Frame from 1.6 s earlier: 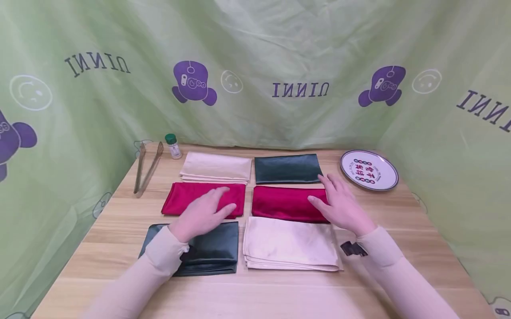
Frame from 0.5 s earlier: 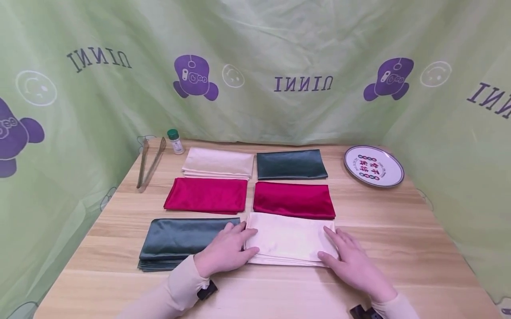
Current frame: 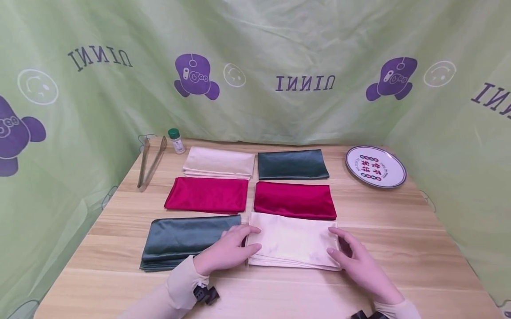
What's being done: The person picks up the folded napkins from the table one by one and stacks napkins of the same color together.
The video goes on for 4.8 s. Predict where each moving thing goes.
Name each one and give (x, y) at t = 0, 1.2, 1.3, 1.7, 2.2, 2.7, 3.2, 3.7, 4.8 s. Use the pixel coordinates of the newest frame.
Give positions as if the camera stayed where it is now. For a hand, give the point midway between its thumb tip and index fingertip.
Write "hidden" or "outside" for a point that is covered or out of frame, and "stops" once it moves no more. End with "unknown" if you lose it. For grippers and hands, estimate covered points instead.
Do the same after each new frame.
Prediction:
folded cream satin napkin: (293, 239) (295, 242) (295, 242) (295, 240) (290, 228) (280, 217) (261, 198) (242, 181) (218, 155)
left hand: (261, 241) (259, 234) (259, 233) (259, 233) (253, 220) (244, 211) (225, 192) (207, 176) (187, 148)
right hand: (328, 240) (333, 240) (334, 240) (336, 237) (335, 227) (325, 214) (303, 195) (280, 175) (250, 152)

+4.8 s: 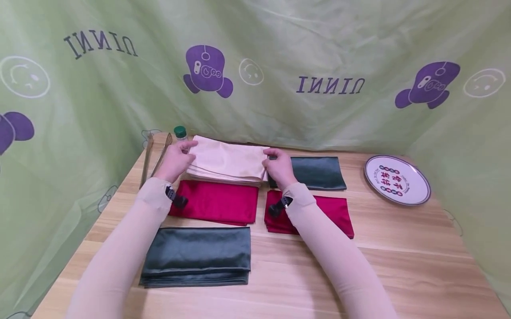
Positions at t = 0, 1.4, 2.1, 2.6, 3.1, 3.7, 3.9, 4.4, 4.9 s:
left hand: (194, 149) (188, 163) (176, 190) (164, 229) (171, 247) (166, 244) (163, 243) (157, 247) (160, 243)
right hand: (263, 157) (268, 169) (266, 188) (257, 236) (246, 257) (237, 253) (242, 248) (243, 246) (246, 241)

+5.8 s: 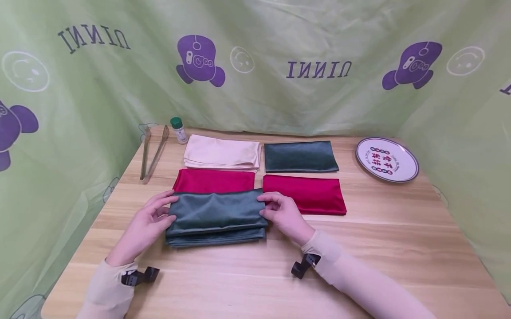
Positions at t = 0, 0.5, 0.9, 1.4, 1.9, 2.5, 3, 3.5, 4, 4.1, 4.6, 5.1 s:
folded dark green satin napkin: (216, 218) (236, 203) (255, 191) (267, 184) (282, 169) (295, 154) stops
left hand: (177, 209) (196, 193) (216, 181) (230, 174) (246, 160) (263, 146) (269, 144) (272, 148) (266, 163) (267, 171) (268, 194) (271, 194)
right hand: (259, 206) (276, 191) (295, 180) (306, 174) (320, 159) (331, 145) (334, 142) (334, 145) (341, 158) (340, 164) (339, 190) (334, 198)

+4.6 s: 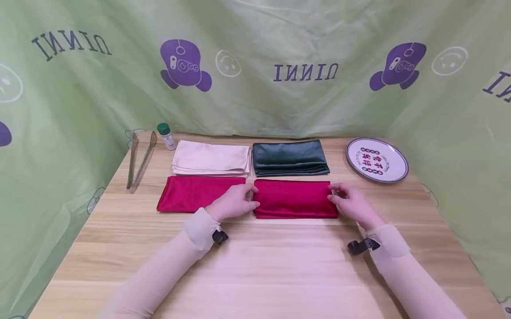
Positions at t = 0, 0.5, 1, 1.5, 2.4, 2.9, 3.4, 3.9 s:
folded red satin napkin: (294, 198) (294, 198) (294, 200) (296, 200) (295, 195) (277, 192) (246, 193) (208, 193)
left hand: (258, 199) (262, 199) (265, 201) (268, 196) (262, 187) (245, 185) (216, 186) (174, 186)
right hand: (330, 193) (325, 201) (323, 201) (326, 193) (333, 184) (317, 181) (288, 181) (248, 182)

